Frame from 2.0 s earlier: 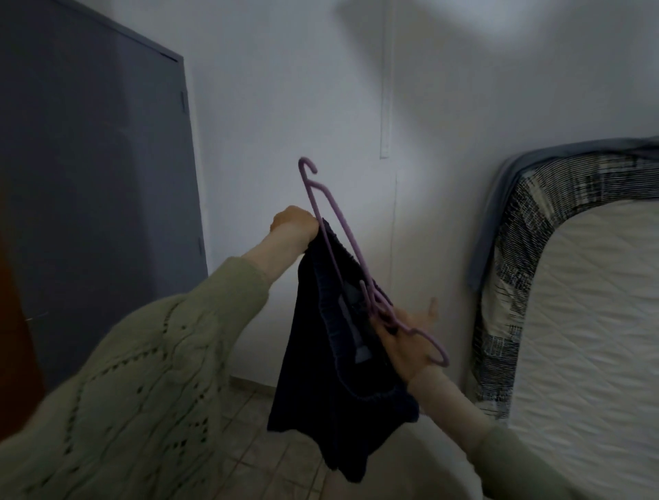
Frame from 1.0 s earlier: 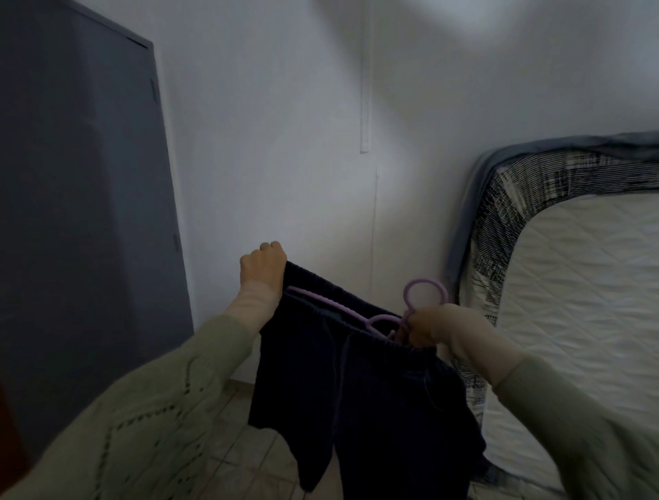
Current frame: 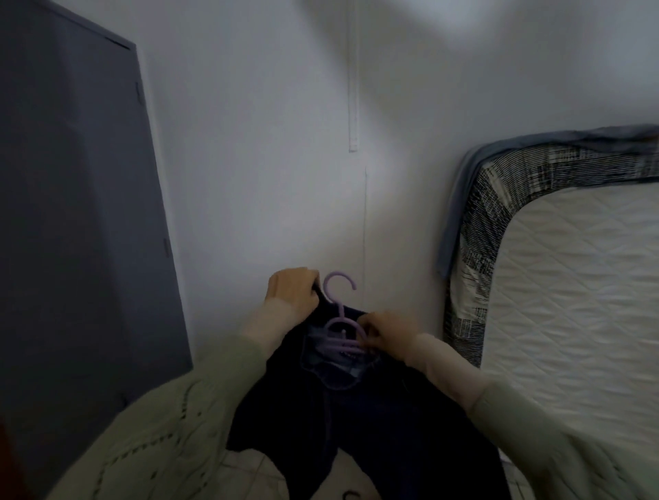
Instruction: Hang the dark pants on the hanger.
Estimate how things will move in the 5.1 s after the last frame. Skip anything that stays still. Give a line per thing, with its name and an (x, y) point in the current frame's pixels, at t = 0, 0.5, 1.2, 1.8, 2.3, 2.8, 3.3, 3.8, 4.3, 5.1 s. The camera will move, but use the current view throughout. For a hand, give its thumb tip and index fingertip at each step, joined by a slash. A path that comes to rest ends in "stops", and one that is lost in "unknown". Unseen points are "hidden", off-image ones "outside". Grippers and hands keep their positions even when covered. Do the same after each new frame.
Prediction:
dark navy drawstring short pants: (345, 412) (349, 397) (319, 392) (318, 389) (339, 401) (375, 400) (358, 385) (347, 382) (352, 390) (369, 416)
light purple plastic hanger: (344, 335) (337, 319) (295, 300) (292, 304) (344, 304) (381, 299) (393, 301) (388, 295) (381, 284) (354, 295)
left hand: (310, 287)/(315, 282) (313, 310)/(312, 295) (264, 299)/(271, 281) (258, 310)/(261, 306) (308, 297)/(311, 291) (300, 310)/(300, 322) (272, 286)/(278, 295) (235, 270)/(243, 280) (251, 305)/(255, 286) (339, 287)/(326, 292)
right hand: (359, 338)/(361, 333) (354, 334)/(355, 305) (384, 298)/(392, 303) (396, 328)/(403, 314) (346, 307)/(358, 303) (389, 280)/(397, 292) (406, 285)/(412, 296) (411, 297)/(406, 284) (398, 277)/(403, 280) (364, 281)/(372, 285)

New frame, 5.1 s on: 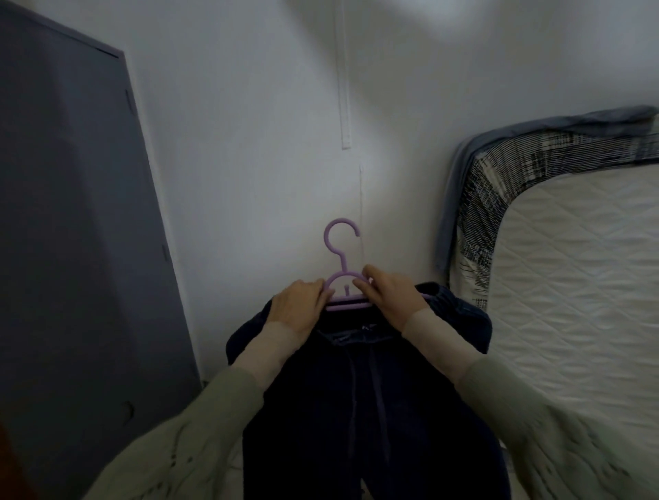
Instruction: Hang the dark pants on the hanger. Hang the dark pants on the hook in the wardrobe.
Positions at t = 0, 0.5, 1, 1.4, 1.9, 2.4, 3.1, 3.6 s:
dark navy drawstring short pants: (366, 412) (330, 409) (237, 448) outside hidden hidden hidden hidden
light purple plastic hanger: (347, 292) (312, 289) (191, 325) outside hidden hidden hidden hidden
left hand: (331, 285)/(319, 290) (293, 276)/(289, 289) (164, 315)/(160, 331) outside unknown
right hand: (355, 278)/(364, 281) (333, 281)/(341, 287) (209, 313)/(226, 309) outside unknown

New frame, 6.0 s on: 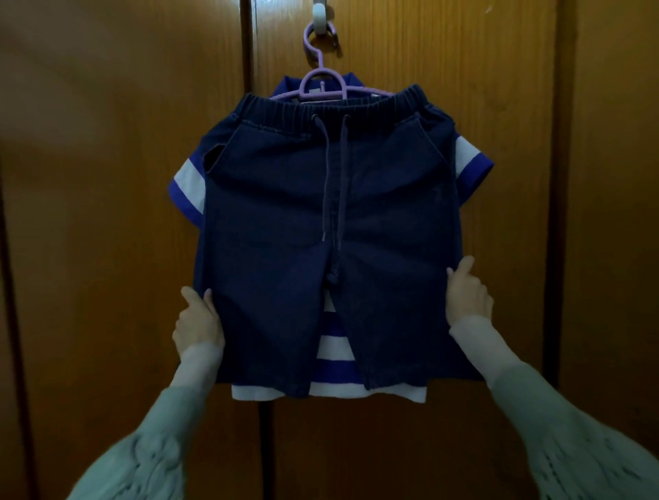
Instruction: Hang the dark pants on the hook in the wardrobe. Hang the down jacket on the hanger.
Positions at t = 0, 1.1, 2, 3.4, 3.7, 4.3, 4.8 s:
dark navy drawstring short pants: (332, 237) (449, 286) hidden hidden hidden hidden hidden
left hand: (206, 289)/(194, 298) outside unknown
right hand: (453, 267)/(463, 268) outside unknown

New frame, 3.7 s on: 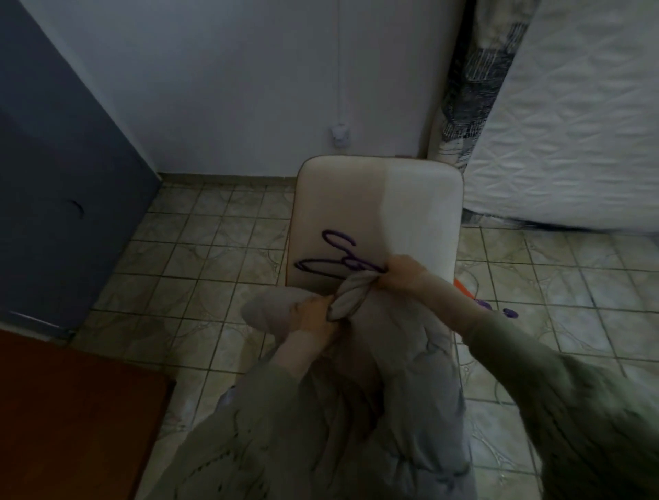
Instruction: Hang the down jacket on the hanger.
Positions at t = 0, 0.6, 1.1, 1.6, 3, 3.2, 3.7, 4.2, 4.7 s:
dark purple plastic hanger: (366, 266) (264, 46) outside hidden hidden hidden outside outside outside
left hand: (348, 312)/(335, 300) (330, 240)/(266, 177) outside unknown
right hand: (371, 277)/(381, 271) (285, 133)/(308, 106) outside/(230, 18) (36, 15)/outside unknown

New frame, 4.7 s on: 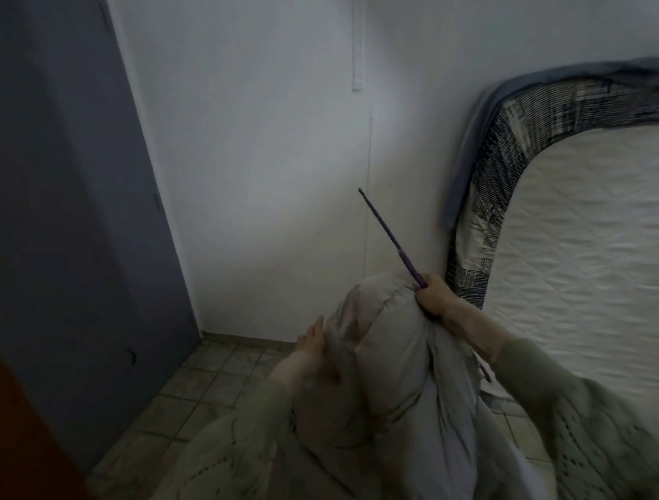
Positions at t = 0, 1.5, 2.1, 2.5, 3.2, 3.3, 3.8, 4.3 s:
light gray down jacket: (391, 397) (422, 429) (416, 407) (416, 400) (398, 398) (401, 397) (408, 416) (400, 414)
dark purple plastic hanger: (422, 282) (401, 306) (451, 268) (469, 288) (428, 302) (425, 296) (416, 252) (419, 272)
left hand: (345, 370)/(318, 317) (417, 364)/(414, 358) (317, 339)/(313, 346) (363, 291)/(369, 292) (370, 312)/(374, 305) (366, 319)/(367, 311) (360, 331)/(361, 331) (345, 345)/(360, 332)
right hand: (416, 295)/(404, 294) (400, 331)/(401, 324) (441, 300)/(450, 282) (468, 309)/(473, 309) (421, 303)/(427, 317) (415, 295)/(417, 311) (411, 249)/(411, 253) (416, 276)/(415, 271)

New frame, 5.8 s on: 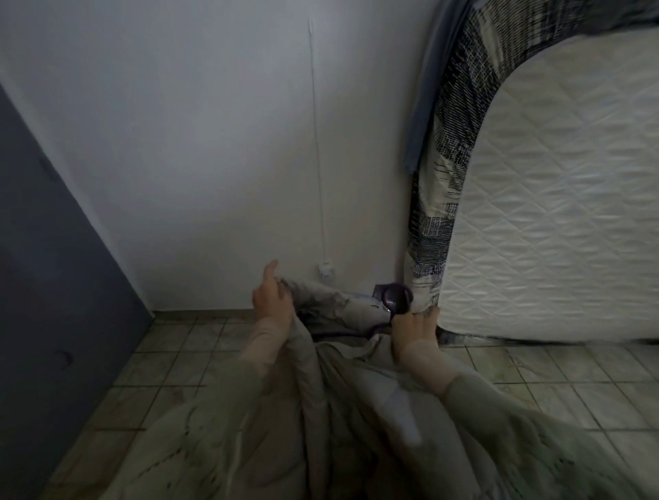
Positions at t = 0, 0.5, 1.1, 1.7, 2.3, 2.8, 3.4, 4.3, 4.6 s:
light gray down jacket: (350, 407) (359, 411) (370, 415) (369, 414) (366, 398) (378, 386) (379, 383) (378, 395) (374, 407)
dark purple plastic hanger: (383, 330) (389, 309) (384, 299) (363, 300) (348, 271) (365, 242) (357, 292) stops
left hand: (276, 285)/(271, 262) (328, 293)/(331, 273) (366, 320)/(356, 275) (335, 302)/(325, 287) (327, 274)/(314, 265) (337, 250)/(327, 240) (339, 305)/(329, 296) (366, 337)/(344, 321) (329, 338)/(323, 322)
right hand: (403, 326)/(397, 322) (400, 293)/(409, 291) (380, 286)/(379, 286) (398, 307)/(415, 283) (371, 245)/(383, 244) (393, 208)/(412, 217) (387, 283)/(408, 275) (361, 330)/(387, 307) (371, 331)/(374, 338)

